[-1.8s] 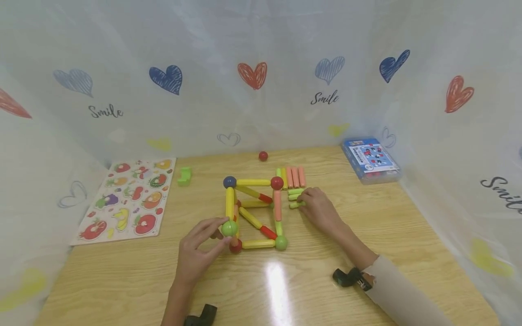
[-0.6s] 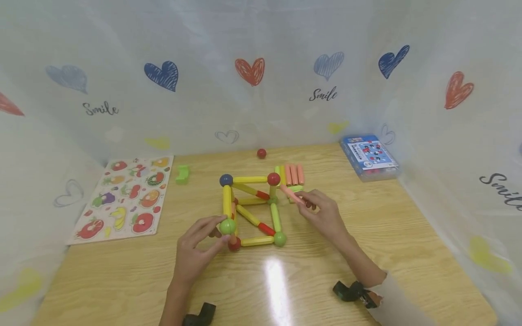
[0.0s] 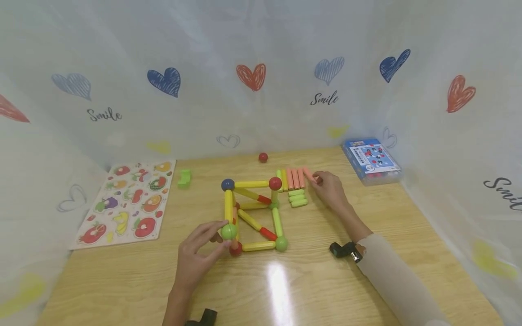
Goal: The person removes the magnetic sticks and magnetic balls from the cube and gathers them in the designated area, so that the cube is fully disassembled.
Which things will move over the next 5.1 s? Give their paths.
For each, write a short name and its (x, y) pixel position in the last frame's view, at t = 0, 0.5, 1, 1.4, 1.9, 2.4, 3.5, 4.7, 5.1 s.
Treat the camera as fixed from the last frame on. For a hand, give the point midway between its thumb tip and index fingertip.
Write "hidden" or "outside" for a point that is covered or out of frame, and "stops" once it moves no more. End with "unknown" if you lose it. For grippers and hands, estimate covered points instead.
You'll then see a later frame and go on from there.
red magnetic ball: (275, 183) (275, 183) (274, 182) (275, 182) (288, 179) (298, 154) (275, 152) (306, 155) (306, 155)
long green magnetic stick: (274, 196) (274, 196) (274, 196) (274, 196) (274, 196) (274, 196) (274, 196) (290, 204) (285, 210)
right hand: (310, 180) (299, 181) (266, 186) (265, 187) (272, 184) (292, 156) (272, 150) (292, 207) (287, 212)

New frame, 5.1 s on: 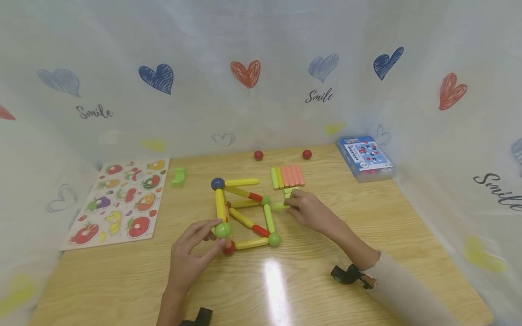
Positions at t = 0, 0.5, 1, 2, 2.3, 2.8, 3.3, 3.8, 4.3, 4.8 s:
red magnetic ball: (307, 154) (307, 154) (307, 154) (339, 172) (347, 176) (330, 164) (300, 153) (277, 155) (270, 152) (268, 152)
long green magnetic stick: (281, 207) (306, 169) (306, 172) stops
right hand: (282, 210) (310, 175) (309, 179) (332, 176) (349, 177) (329, 167) (299, 154) (276, 155) (267, 153) (270, 151)

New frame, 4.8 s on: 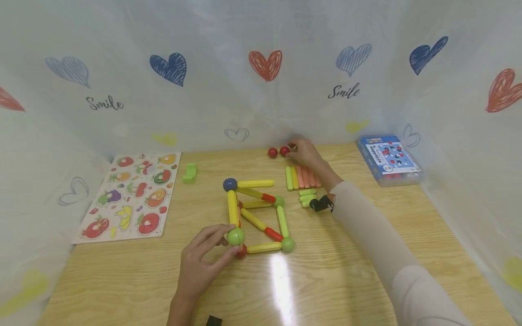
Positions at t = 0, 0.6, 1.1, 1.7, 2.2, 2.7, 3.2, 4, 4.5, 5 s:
long yellow magnetic stick: (256, 184) (256, 184) (257, 185) (270, 199) (336, 166) (328, 174) stops
short red magnetic stick: (268, 197) (268, 197) (268, 197) (268, 197) (268, 197) (268, 197) (268, 197) (273, 197) (282, 198) (311, 204)
right hand: (285, 149) (290, 150) (266, 189) (280, 196) (338, 169) (331, 181) (304, 193) (267, 202) (275, 201) (305, 206)

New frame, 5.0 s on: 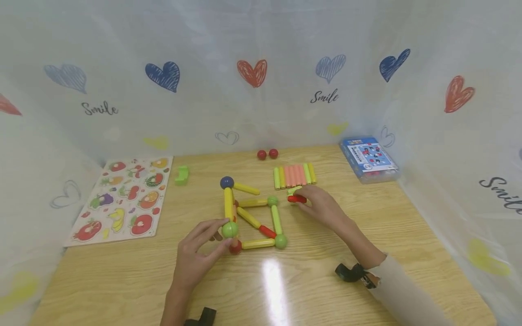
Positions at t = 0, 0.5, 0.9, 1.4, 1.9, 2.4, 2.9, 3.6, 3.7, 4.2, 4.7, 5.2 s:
long yellow magnetic stick: (247, 188) (247, 188) (247, 188) (249, 190) (263, 196) (311, 163) (319, 171) stops
right hand: (292, 202) (297, 209) (288, 206) (254, 192) (266, 199) (313, 167) (321, 177) (277, 191) (263, 192) (221, 183) (224, 184) (225, 187)

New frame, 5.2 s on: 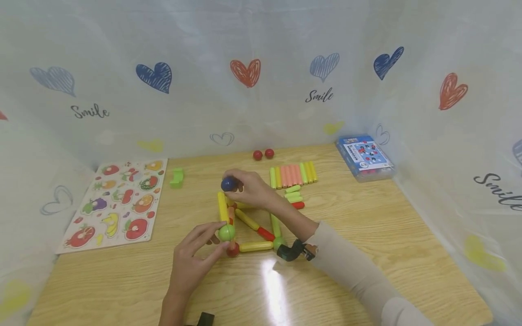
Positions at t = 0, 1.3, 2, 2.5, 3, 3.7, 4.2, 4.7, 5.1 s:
blue magnetic ball: (229, 184) (281, 147) stops
long yellow magnetic stick: (223, 207) (223, 207) (223, 207) (223, 207) (223, 207) (223, 207) (221, 209) (226, 205) (241, 186)
right hand: (221, 189) (278, 149) (279, 151) (278, 153) (280, 152) (255, 166) (220, 192) (222, 193) (244, 177)

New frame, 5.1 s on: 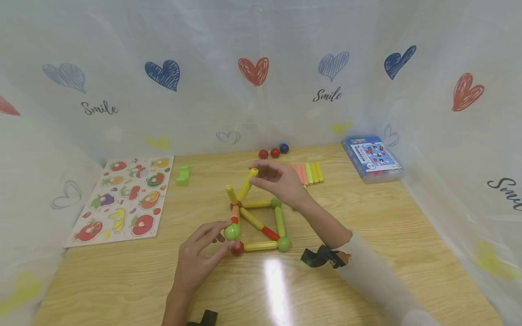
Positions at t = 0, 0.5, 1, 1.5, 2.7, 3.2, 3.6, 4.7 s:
long yellow magnetic stick: (247, 186) (319, 159) (326, 172) stops
long yellow magnetic stick: (232, 195) (232, 195) (232, 195) (232, 195) (260, 181) (320, 158) (332, 166) (333, 173)
right hand: (250, 176) (324, 163) (329, 179) (290, 184) (261, 178) (321, 160) (334, 169) (229, 240)

